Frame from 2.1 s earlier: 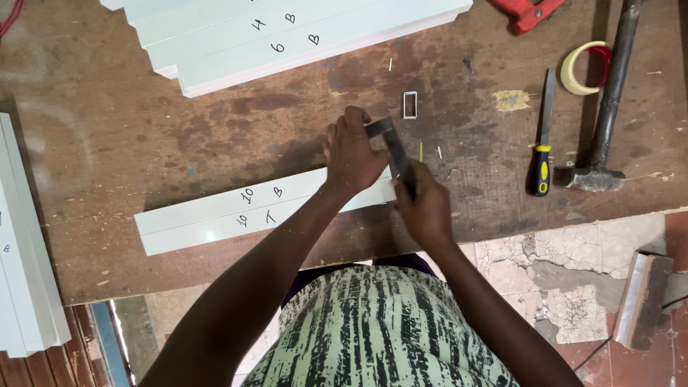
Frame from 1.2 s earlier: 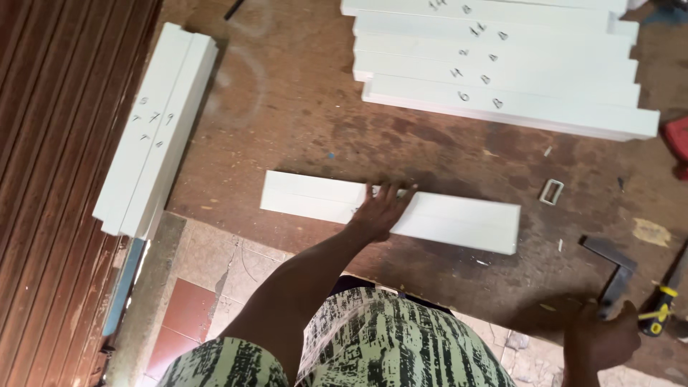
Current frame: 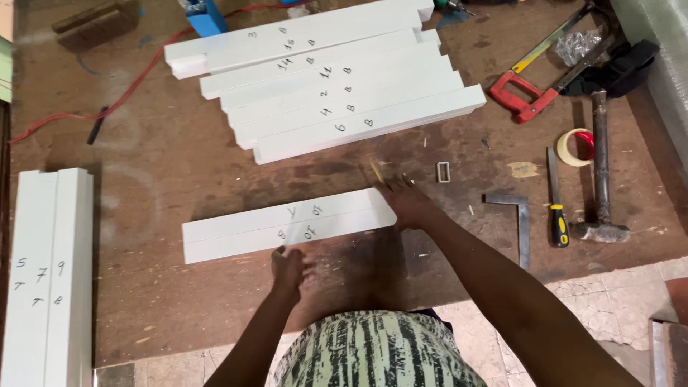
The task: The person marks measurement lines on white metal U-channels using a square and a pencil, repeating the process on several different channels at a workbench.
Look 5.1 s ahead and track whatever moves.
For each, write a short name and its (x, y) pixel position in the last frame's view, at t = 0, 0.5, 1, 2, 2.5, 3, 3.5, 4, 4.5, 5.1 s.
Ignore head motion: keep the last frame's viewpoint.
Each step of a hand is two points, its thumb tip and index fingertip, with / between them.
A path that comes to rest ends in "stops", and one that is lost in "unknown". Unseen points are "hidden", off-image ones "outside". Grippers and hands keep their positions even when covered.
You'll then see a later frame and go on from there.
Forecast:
steel try square: (522, 213) (522, 213) (522, 213) (522, 213) (522, 213) (522, 213) (522, 213) (522, 213) (522, 213) (536, 207)
yellow pencil: (378, 173) (447, 158) (436, 160) (444, 205) (471, 196) (444, 196) (436, 188) (446, 184) (497, 173) (570, 208)
small rectangular metal tube offcut: (443, 172) (441, 184) (416, 190) (414, 197) (407, 201) (406, 202) (407, 202) (406, 204) (461, 174) (461, 174)
left hand: (299, 253)/(287, 249) (347, 278)/(354, 257) (385, 231)/(411, 193) (386, 234)/(421, 199) (386, 239)/(418, 202) (385, 238)/(418, 203) (391, 235)/(423, 200) (390, 236)/(423, 200) (389, 237)/(412, 193) (402, 267)/(416, 241)
right hand: (392, 231)/(378, 183) (440, 192)/(440, 162) (427, 200)/(426, 174) (428, 211)/(432, 205) (473, 204)/(461, 198) (444, 196)/(440, 191) (430, 190)/(431, 187) (442, 188)/(439, 182) (478, 180)/(484, 171) (529, 220)/(549, 213)

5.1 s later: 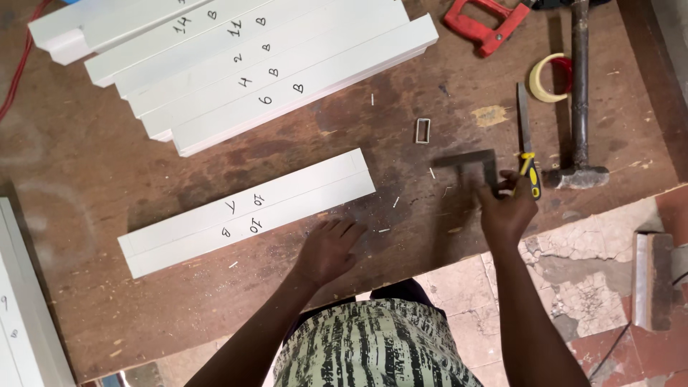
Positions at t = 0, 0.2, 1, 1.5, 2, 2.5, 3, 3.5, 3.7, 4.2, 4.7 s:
white metal channel marked 10 B: (252, 225) (252, 225) (252, 225) (252, 225) (228, 216) stops
white metal channel marked 10 T: (243, 203) (243, 203) (243, 203) (243, 203) (221, 197) stops
steel try square: (489, 170) (410, 197) (304, 190) (304, 195) (309, 175) (332, 164) stops
yellow pencil: (523, 169) (439, 190) (368, 159) (369, 140) (338, 134) (336, 134) (381, 139) (393, 189) (396, 188) (353, 161) (333, 155)
left hand: (352, 254)/(363, 226) (371, 234)/(372, 186) (289, 177)/(282, 169) (286, 176)/(281, 171) (290, 171)/(283, 151) (324, 207)/(317, 145) (325, 209)/(325, 158) stops
right hand: (481, 186)/(503, 175) (412, 220)/(423, 197) (352, 171)/(356, 163) (350, 193)/(358, 140) (351, 191)/(330, 139) (346, 193)/(325, 141) (362, 168)/(370, 147) (379, 202)/(381, 197) (386, 197)/(385, 192) (348, 164)/(348, 151) (339, 167)/(336, 155)

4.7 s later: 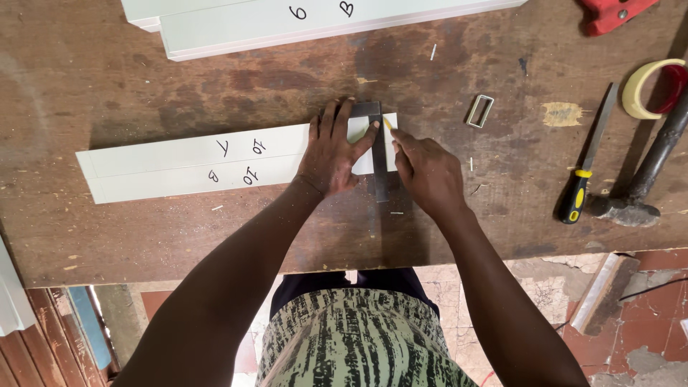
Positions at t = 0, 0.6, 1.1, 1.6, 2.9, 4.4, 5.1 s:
white metal channel marked 10 B: (243, 173) (243, 173) (243, 173) (243, 173) (243, 173) (203, 154) (88, 252)
white metal channel marked 10 T: (239, 146) (239, 146) (239, 146) (239, 146) (239, 146) (212, 168) (94, 256)
steel try square: (376, 131) (376, 129) (377, 128) (378, 128) (496, 177) (468, 160) hidden
yellow pencil: (392, 131) (394, 175) (400, 117) (395, 171) (525, 205) (402, 188) hidden
left hand: (360, 180)/(377, 123) (361, 179)/(378, 121) (362, 180)/(378, 121) (359, 178)/(377, 122) (287, 238)/(295, 218) (207, 162)/(197, 124) (118, 259)/(93, 248)
right hand: (396, 148)/(397, 131) (396, 184)/(396, 169) (405, 137)/(409, 118) (399, 181)/(401, 174) (492, 221)/(508, 208) (373, 194)/(389, 177) (337, 203)/(348, 197)

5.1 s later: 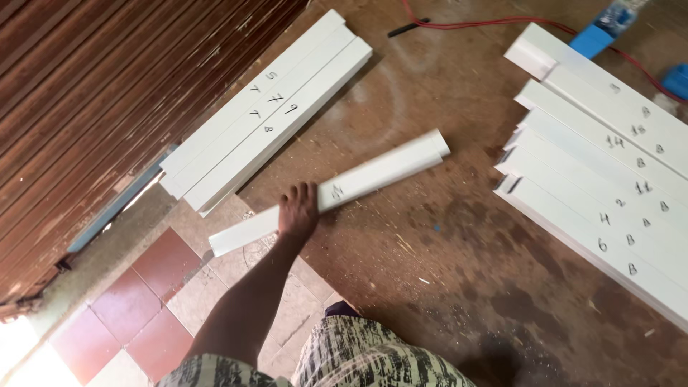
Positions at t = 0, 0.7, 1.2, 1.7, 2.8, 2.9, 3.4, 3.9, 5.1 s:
white metal channel marked 10 B: (328, 193) (289, 147) (301, 115) stops
white metal channel marked 10 T: (332, 201) (294, 156) hidden hidden hidden hidden hidden hidden hidden
white metal channel marked 6 B: (629, 269) (629, 269) (629, 269) (629, 269) (450, 330) (440, 331) (451, 306) (448, 305) (445, 295)
small rectangular metal tube offcut: (637, 381) (637, 381) (637, 381) (637, 381) (637, 381) (637, 381) (637, 381) (637, 381) outside
left hand: (309, 207)/(308, 186) (271, 162)/(268, 127) (408, 196)/(418, 158) (527, 151)/(517, 122) (357, 251)/(363, 231) (348, 256)/(351, 233) (371, 244)/(364, 209) (454, 332)/(517, 309) (463, 310)/(519, 299)
right hand: (543, 348)/(545, 349) (562, 343)/(552, 337) outside outside outside outside outside outside outside

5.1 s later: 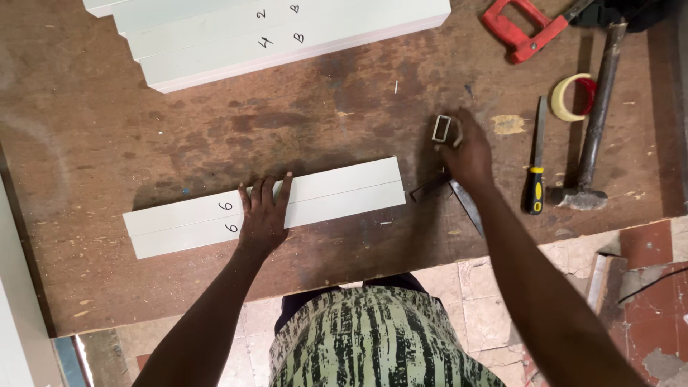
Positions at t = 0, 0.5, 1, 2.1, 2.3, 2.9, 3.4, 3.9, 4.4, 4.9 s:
yellow pencil: (457, 138) (410, 139) (436, 175) (429, 159) (428, 160) (427, 167) (424, 168) (423, 163) (430, 175) (427, 174)
small rectangular metal tube offcut: (442, 129) (389, 164) stops
left hand: (283, 216)/(288, 172) (348, 217)/(375, 160) (347, 214)/(390, 174) (344, 220)/(382, 179) (344, 219)/(384, 178) (342, 219)/(386, 178) stops
right hand: (445, 141)/(459, 108) (398, 175)/(393, 142) (410, 187)/(414, 169) (400, 164)/(406, 161) (400, 164)/(404, 163) (401, 169)/(405, 168) (410, 184)/(405, 163) (411, 184)/(406, 169) (414, 191)/(412, 184) (411, 188)/(410, 181)

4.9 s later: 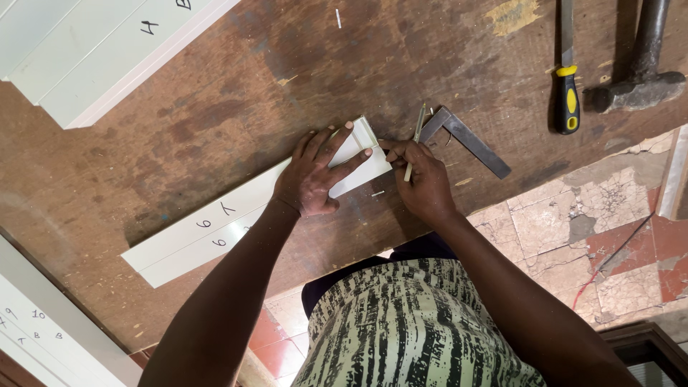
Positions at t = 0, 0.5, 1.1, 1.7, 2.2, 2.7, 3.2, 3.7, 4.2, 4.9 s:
steel try square: (456, 128) (456, 128) (456, 128) (456, 128) (456, 128) (451, 174) (332, 225) (317, 158) (319, 154) (324, 154)
yellow pencil: (415, 142) (399, 153) (380, 137) (400, 113) (470, 111) (486, 131) (387, 168) (349, 112) (395, 140) (385, 144)
small rectangular metal tube offcut: (364, 133) (367, 136) (374, 134) (374, 137) (439, 61) stops
left hand: (334, 208)/(371, 153) (336, 209)/(370, 153) (340, 211)/(373, 156) (342, 210)/(370, 152) (342, 215)/(351, 148) (320, 202)/(301, 150) (316, 200)/(314, 191) (309, 153)/(300, 120) (331, 190)/(335, 133) (330, 195)/(337, 131)
right hand: (399, 164)/(394, 157) (395, 155)/(387, 135) (378, 143)/(372, 132) (389, 119)/(383, 102) (445, 108)/(463, 94) (458, 166)/(472, 137) (374, 213)/(378, 169) (372, 183)/(349, 121) (379, 166)/(385, 129) (367, 162)/(376, 145)

